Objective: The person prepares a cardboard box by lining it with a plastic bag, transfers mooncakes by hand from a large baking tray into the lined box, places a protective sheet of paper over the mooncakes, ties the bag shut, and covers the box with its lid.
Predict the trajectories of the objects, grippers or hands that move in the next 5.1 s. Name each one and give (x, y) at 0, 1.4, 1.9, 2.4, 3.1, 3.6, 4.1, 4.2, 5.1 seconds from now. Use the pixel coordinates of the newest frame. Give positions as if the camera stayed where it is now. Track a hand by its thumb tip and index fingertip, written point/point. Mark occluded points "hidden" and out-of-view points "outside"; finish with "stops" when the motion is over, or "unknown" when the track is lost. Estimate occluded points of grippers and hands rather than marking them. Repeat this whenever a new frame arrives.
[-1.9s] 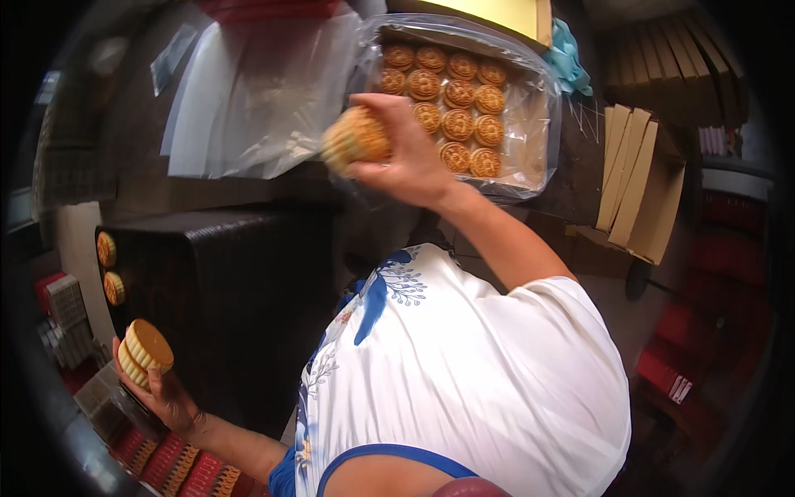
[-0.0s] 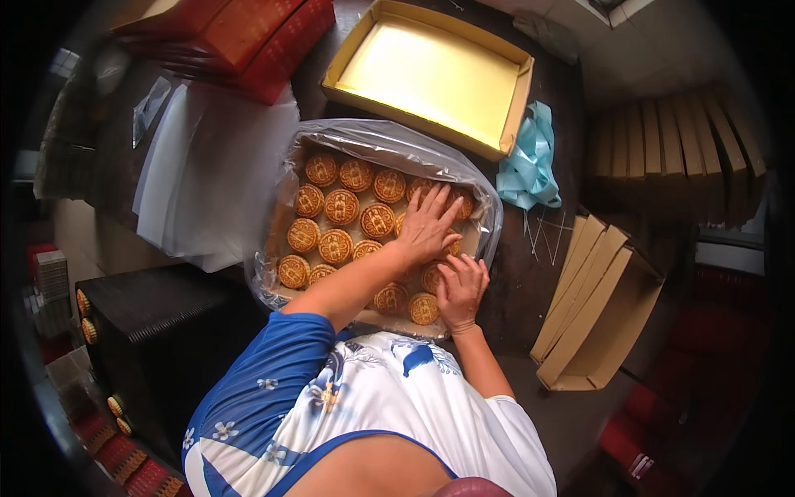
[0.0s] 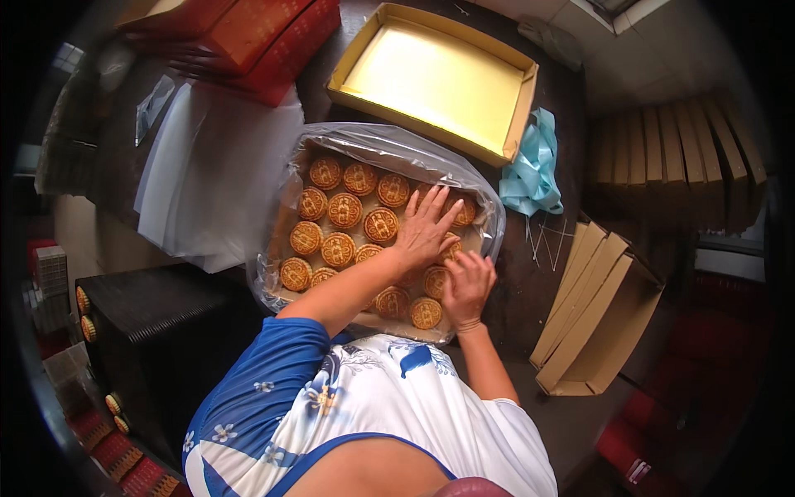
yellow paper sheet: (435, 84) (422, 68) (421, 78) (416, 106) (419, 99) (410, 98) (401, 184) (397, 192) (372, 240)
left hand: (454, 237)/(456, 201) (285, 258)/(272, 240) (297, 237)/(288, 211) (393, 186)/(413, 161) (408, 152)/(418, 141) (393, 149)/(396, 130) (354, 253)/(356, 251) (345, 257)/(346, 255) (311, 294)/(302, 292)
right hand: (450, 269)/(450, 257) (458, 94)/(463, 97) (449, 130)/(453, 132) (434, 163)/(439, 164) (431, 141)/(434, 142) (483, 91)/(491, 95) (385, 281)/(381, 272) (384, 288)/(379, 270) (429, 325)/(430, 325)

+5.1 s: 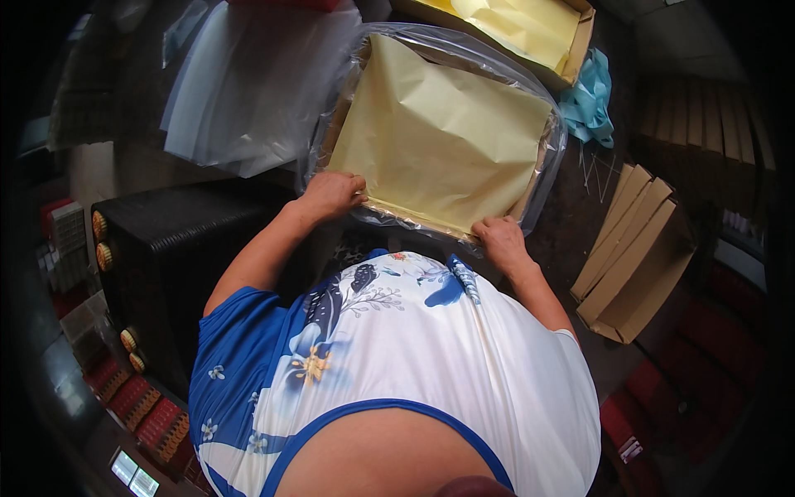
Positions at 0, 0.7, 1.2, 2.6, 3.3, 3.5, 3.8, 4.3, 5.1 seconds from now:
yellow paper sheet: (435, 139) (441, 140) (435, 137) (414, 147) hidden hidden hidden (400, 75) (400, 75)
round golden mooncake: (137, 362) (137, 362) (137, 362) (137, 362) (137, 351) (137, 354) (121, 342) (70, 291) (376, 7)
round golden mooncake: (129, 339) (129, 339) (129, 339) (129, 339) (129, 339) (129, 339) (128, 328) (85, 282) (397, 49)
round golden mooncake: (104, 257) (104, 257) (104, 257) (104, 257) (104, 257) (104, 257) (107, 247) (97, 180) (428, 57)
round golden mooncake: (99, 225) (99, 225) (99, 225) (99, 225) (100, 219) (108, 209) (99, 239) (71, 166) (434, 41)
left hand: (362, 197)/(351, 196) (383, 154)/(390, 133) (393, 140)/(382, 109) (362, 169)/(380, 148) (150, 343)/(133, 342) (149, 347)/(134, 346) (134, 327)/(119, 330) (88, 288)/(73, 282) (388, 58)/(394, 19)
right hand: (483, 237)/(484, 237) (473, 200)/(476, 177) (477, 179)/(503, 156) (489, 232)/(486, 173) (113, 202)/(97, 196) (118, 206)/(105, 199) (112, 236)/(95, 231) (109, 208)/(70, 176) (412, 60)/(435, 26)

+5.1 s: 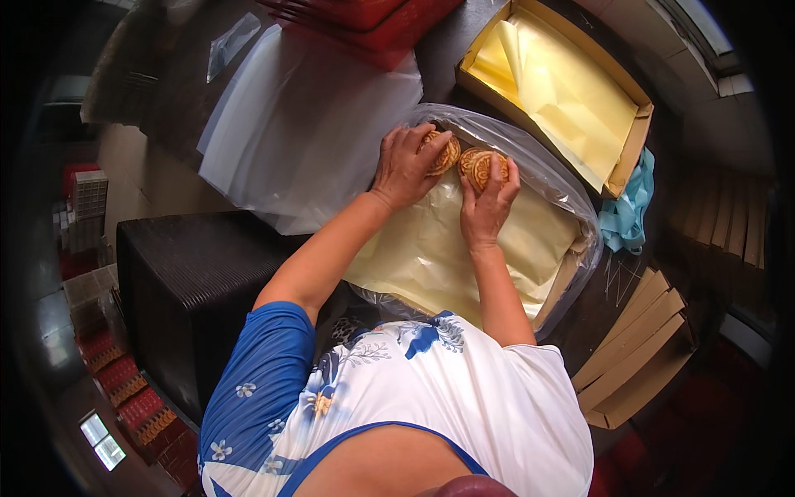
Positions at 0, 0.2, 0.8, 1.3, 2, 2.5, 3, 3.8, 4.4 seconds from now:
black baking tray: (267, 486) (267, 486) (267, 486) (267, 486) (265, 445) (264, 426) (229, 372) (198, 336) (198, 336)
round golden mooncake: (437, 150) (426, 184) hidden hidden hidden hidden (436, 195) stops
round golden mooncake: (487, 173) (456, 198) hidden hidden hidden hidden (466, 213) stops
round golden mooncake: hidden hidden hidden outside outside (344, 487) (282, 449) (219, 432) (217, 425)
round golden mooncake: hidden hidden hidden outside (313, 492) (330, 472) (276, 431) (226, 413) (223, 414)
round golden mooncake: hidden hidden hidden (219, 442) (228, 440) (230, 410) (240, 375) (225, 343) (210, 369)
round golden mooncake: hidden hidden hidden (200, 426) (208, 411) (196, 391) (232, 302) (209, 373) (197, 400)
round golden mooncake: hidden hidden hidden (263, 483) (294, 474) (306, 456) (267, 414) (218, 405) (218, 405)
round golden mooncake: hidden hidden hidden (241, 463) (257, 460) (265, 441) (254, 399) (213, 382) (213, 382)
round golden mooncake: hidden hidden hidden hidden (222, 438) (226, 404) (211, 382) (186, 338) (186, 338)
round golden mooncake: hidden hidden hidden hidden (202, 418) (199, 378) (198, 371) (180, 312) (180, 312)
round golden mooncake: hidden hidden hidden hidden outside (328, 486) (255, 444) (199, 407) (199, 407)
round golden mooncake: hidden hidden hidden hidden (289, 494) (305, 472) (246, 423) (195, 392) (195, 392)
round golden mooncake: hidden hidden hidden hidden (269, 479) (283, 455) (236, 408) (192, 377) (192, 377)
round golden mooncake: hidden hidden hidden hidden (247, 461) (259, 434) (225, 394) (188, 359) (188, 359)
round golden mooncake: hidden hidden hidden hidden outside (304, 493) (233, 446) (182, 388) (182, 388)
round golden mooncake: hidden hidden hidden hidden (276, 495) (290, 473) (223, 411) (178, 371) (178, 371)
round golden mooncake: hidden hidden hidden hidden (215, 448) (218, 417) (190, 369) (164, 312) (164, 312)
round golden mooncake: hidden hidden hidden hidden (199, 429) (197, 395) (181, 356) (159, 285) (159, 285)
left hand: (438, 175)/(451, 139) (429, 199)/(443, 169) (396, 255)/(383, 223) (333, 421)/(324, 423) outside (365, 479)/(365, 467) (260, 458)/(258, 451) (232, 426)/(212, 422) (231, 415)/(208, 414)
right hand: (461, 180)/(491, 155) (445, 208)/(460, 179) (481, 121)/(485, 97) (242, 409)/(243, 398) (259, 436)/(260, 436) (259, 421)/(256, 414) (258, 403)/(251, 391) (234, 339)/(201, 335) (220, 374)/(188, 368)

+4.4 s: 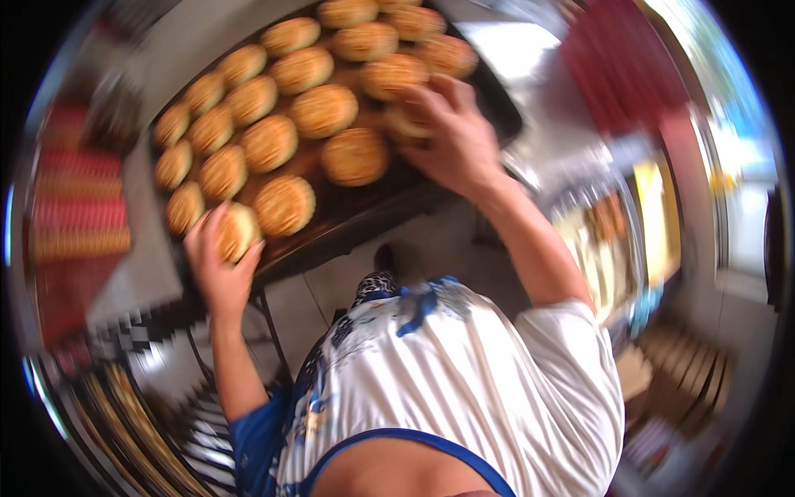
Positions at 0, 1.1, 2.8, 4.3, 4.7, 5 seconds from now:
round golden mooncake: (229, 234) (584, 214) (579, 217) stops
round golden mooncake: (244, 231) (597, 205) stops
round golden mooncake: (405, 125) (602, 228) stops
round golden mooncake: (422, 114) (593, 235) (584, 244) (584, 244) hidden hidden
round golden mooncake: (284, 205) (284, 205) (469, 88) (616, 245) stops
round golden mooncake: (355, 157) (355, 157) (490, 113) (630, 234) stops
round golden mooncake: (395, 77) (395, 77) (577, 131) (634, 255) stops
round golden mooncake: (446, 56) (446, 56) (600, 138) (615, 268) (622, 266) (627, 265)
round golden mooncake: (185, 207) (185, 207) (185, 207) (185, 207) (207, 175) (223, 141)
round golden mooncake: (324, 111) (324, 111) (324, 111) (324, 111) (361, 79) (306, 88)
left hand: (252, 244)/(224, 205) (566, 233)/(585, 212) (503, 115)/(474, 59) (490, 155)/(503, 118) (220, 184)/(203, 148) (242, 159)/(217, 113)
right hand: (410, 146)/(413, 84) (571, 241)/(594, 228) (573, 143)/(597, 117) (609, 258)/(629, 257) (379, 93)/(350, 57) (318, 114)/(287, 69)

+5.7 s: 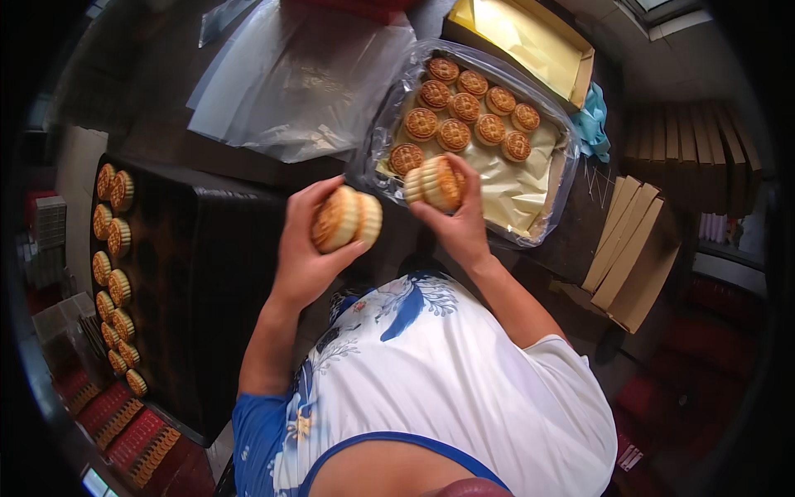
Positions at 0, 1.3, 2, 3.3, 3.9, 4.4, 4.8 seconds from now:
clear plastic liner bag: (472, 143) (472, 143) (472, 143) (472, 143) (472, 143) (472, 143) (456, 153)
round golden mooncake: (335, 220) hidden hidden (466, 189) stops
round golden mooncake: (364, 220) hidden hidden (477, 156) stops
round golden mooncake: (420, 188) hidden hidden (506, 173) stops
round golden mooncake: (442, 183) hidden hidden (495, 203) stops
round golden mooncake: (135, 383) (135, 383) (144, 376) (173, 149) (547, 148) (524, 165) (528, 166)
round golden mooncake: (128, 354) (128, 354) (128, 354) (222, 140) (559, 152) (535, 133) (543, 132)
round golden mooncake: (118, 236) (118, 236) (118, 236) hidden (529, 188) stops
round golden mooncake: (122, 190) (122, 190) (120, 201) (518, 213) stops
left hand: (361, 246)/(339, 184) (177, 294)/(148, 280) (152, 373)/(135, 368) (193, 153)/(165, 121) (551, 162)/(564, 135) (545, 154)/(556, 131) (401, 91)/(377, 76)
right hand: (415, 206)/(446, 160) (386, 128)/(372, 102) (134, 205)/(108, 192) (503, 226)/(518, 193) (521, 208)/(527, 186) (543, 226)/(553, 216) (546, 198)/(542, 196)

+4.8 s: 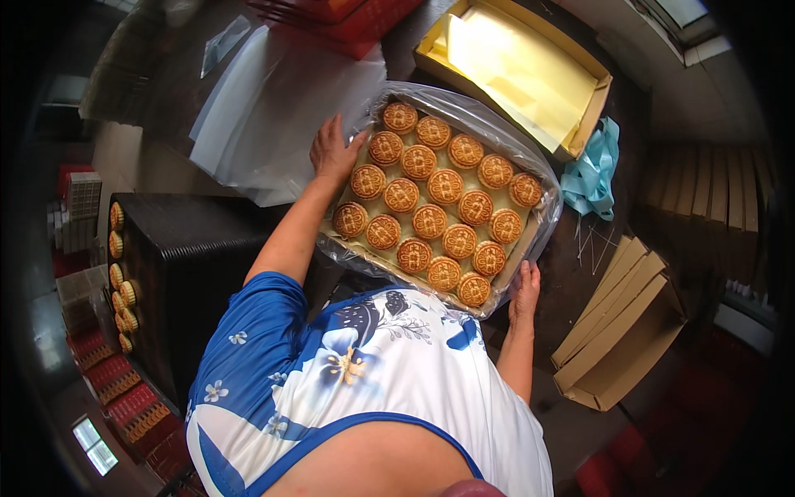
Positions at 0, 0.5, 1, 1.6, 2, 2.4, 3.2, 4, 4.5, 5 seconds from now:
clear plastic liner bag: (437, 199) (425, 192) (444, 211) (455, 213) (457, 206) (443, 196) (415, 181) (418, 189) (446, 191) (449, 198)
left hand: (369, 137)/(349, 119) (210, 99)/(212, 89) (385, 273)/(434, 183) (469, 220)/(471, 220) (463, 185)/(470, 185) (459, 196)/(472, 185) (520, 250)/(524, 249) (462, 276)/(475, 273) (443, 205)/(441, 184) (425, 247)/(450, 232)
right hand: (524, 263)/(526, 257) (628, 315)/(633, 307) (628, 340)/(632, 334) (628, 352)/(628, 348) (522, 253)/(553, 220) (512, 209)/(516, 202) (439, 233)/(487, 174) (446, 193)/(451, 176) (452, 201)/(461, 182) (441, 207)/(460, 191)

